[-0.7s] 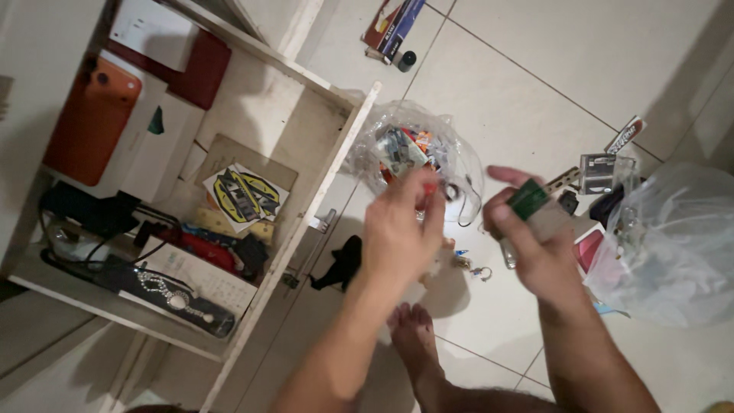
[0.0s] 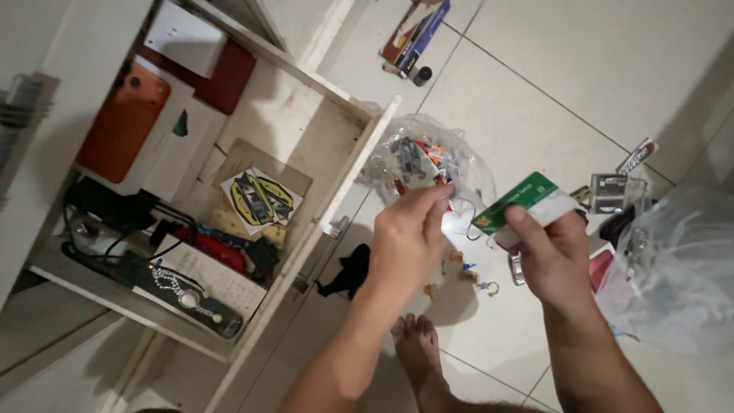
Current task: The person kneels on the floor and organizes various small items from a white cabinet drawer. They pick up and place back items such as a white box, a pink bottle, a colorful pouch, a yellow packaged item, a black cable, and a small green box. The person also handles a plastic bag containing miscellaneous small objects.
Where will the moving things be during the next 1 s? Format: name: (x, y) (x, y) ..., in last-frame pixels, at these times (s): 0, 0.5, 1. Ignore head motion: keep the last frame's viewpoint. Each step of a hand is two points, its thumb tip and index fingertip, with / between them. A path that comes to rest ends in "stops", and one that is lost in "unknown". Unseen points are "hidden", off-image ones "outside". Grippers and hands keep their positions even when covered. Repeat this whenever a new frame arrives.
green and white cards: (523, 208) (492, 195) (183, 181)
left hand: (443, 200)/(452, 185) (233, 241)/(244, 228) (237, 256)/(239, 243)
right hand: (517, 212)/(514, 207) (491, 205)/(493, 195) (188, 185)/(189, 160)

